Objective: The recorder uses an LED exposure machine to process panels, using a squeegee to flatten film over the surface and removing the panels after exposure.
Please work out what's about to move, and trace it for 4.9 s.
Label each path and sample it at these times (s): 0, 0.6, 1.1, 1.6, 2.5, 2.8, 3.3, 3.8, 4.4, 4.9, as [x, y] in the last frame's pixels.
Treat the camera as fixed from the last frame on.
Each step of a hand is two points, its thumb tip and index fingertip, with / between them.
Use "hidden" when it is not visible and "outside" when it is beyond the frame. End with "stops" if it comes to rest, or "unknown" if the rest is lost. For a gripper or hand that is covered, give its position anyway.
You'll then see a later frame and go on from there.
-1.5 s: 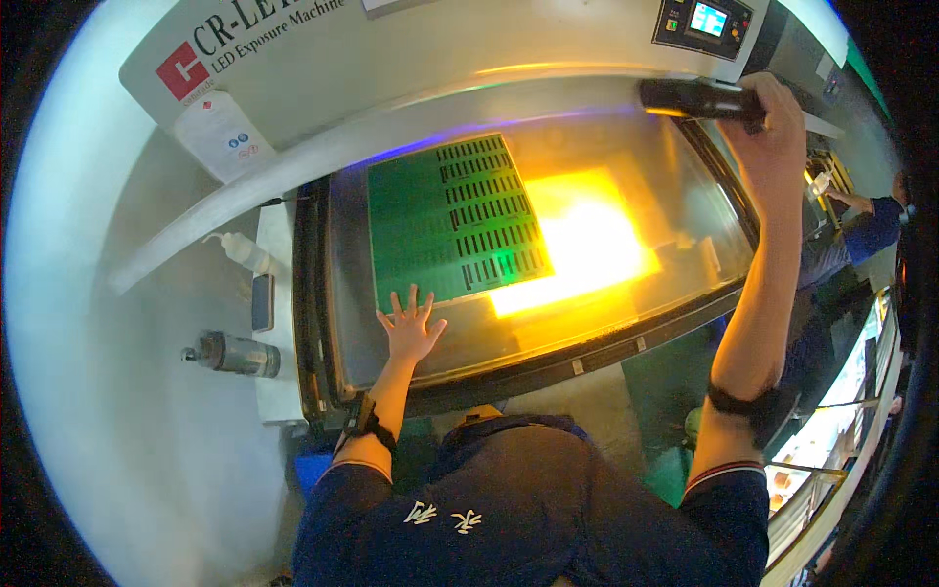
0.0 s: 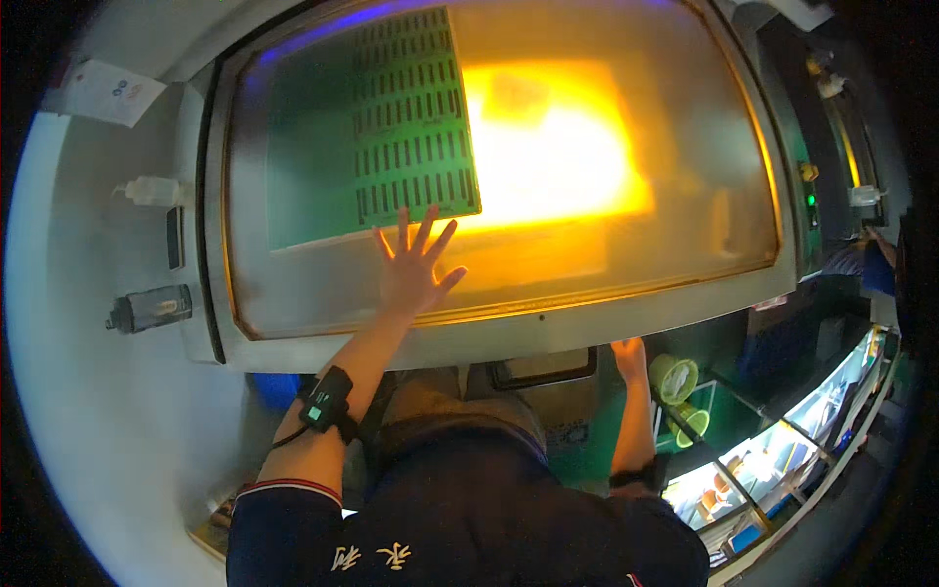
yellow squeegee: hidden hidden [603, 416] [543, 342] [337, 88] [341, 36] [340, 112] [392, 313] [424, 65] [428, 19]
metal-framed clear exposure lid with black handle: [499, 169] [514, 137] stops
right hand: [616, 331]/[616, 327] [566, 301]/[571, 299] [573, 465]/[576, 453] [621, 412]/[612, 386] [402, 66]/[373, 57] [400, 16]/[378, 7] [407, 101]/[379, 83] [469, 324]/[446, 288] [507, 64]/[470, 42] [497, 11]/outside

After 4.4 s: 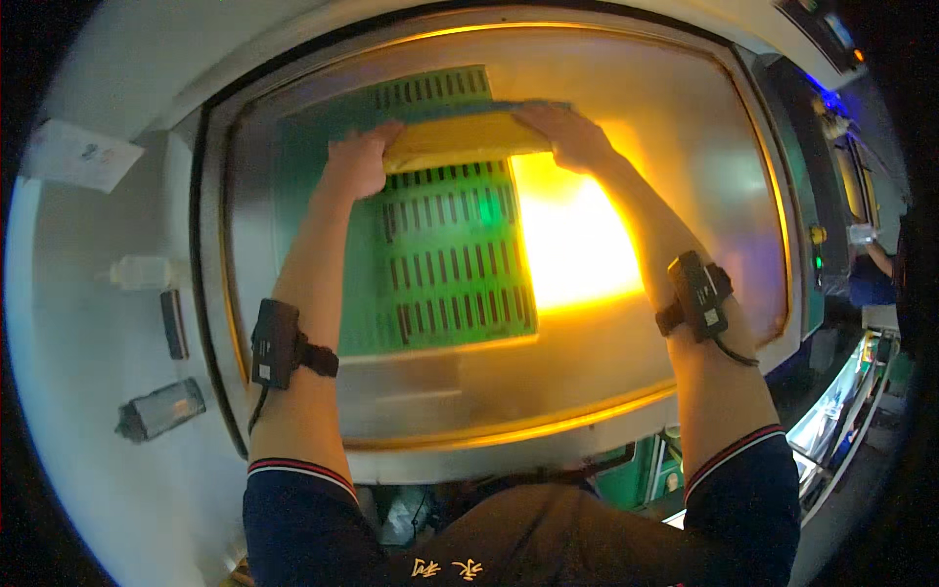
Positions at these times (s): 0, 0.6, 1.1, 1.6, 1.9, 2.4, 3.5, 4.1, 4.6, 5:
yellow squeegee: [464, 138] [460, 73] [507, 374] [555, 331] [547, 337] [516, 397] [518, 383] [558, 373] [588, 315] [574, 333]
left hand: [371, 165]/[398, 128] [377, 97]/[398, 62] [433, 418]/[455, 369] [513, 427]/[523, 378] [514, 428]/[514, 383] [436, 458]/[461, 413] [439, 405]/[458, 365] [511, 437]/[491, 397] [518, 485]/[522, 479] [482, 486]/[486, 484]
right hand: [556, 141]/[516, 112] [538, 69]/[501, 48] [594, 370]/[566, 350] [793, 288]/[816, 280] [794, 279]/[817, 269] [689, 411]/[705, 387] [609, 405]/[606, 371] [637, 375]/[619, 362] [653, 321]/[646, 305] [594, 321]/[584, 298]

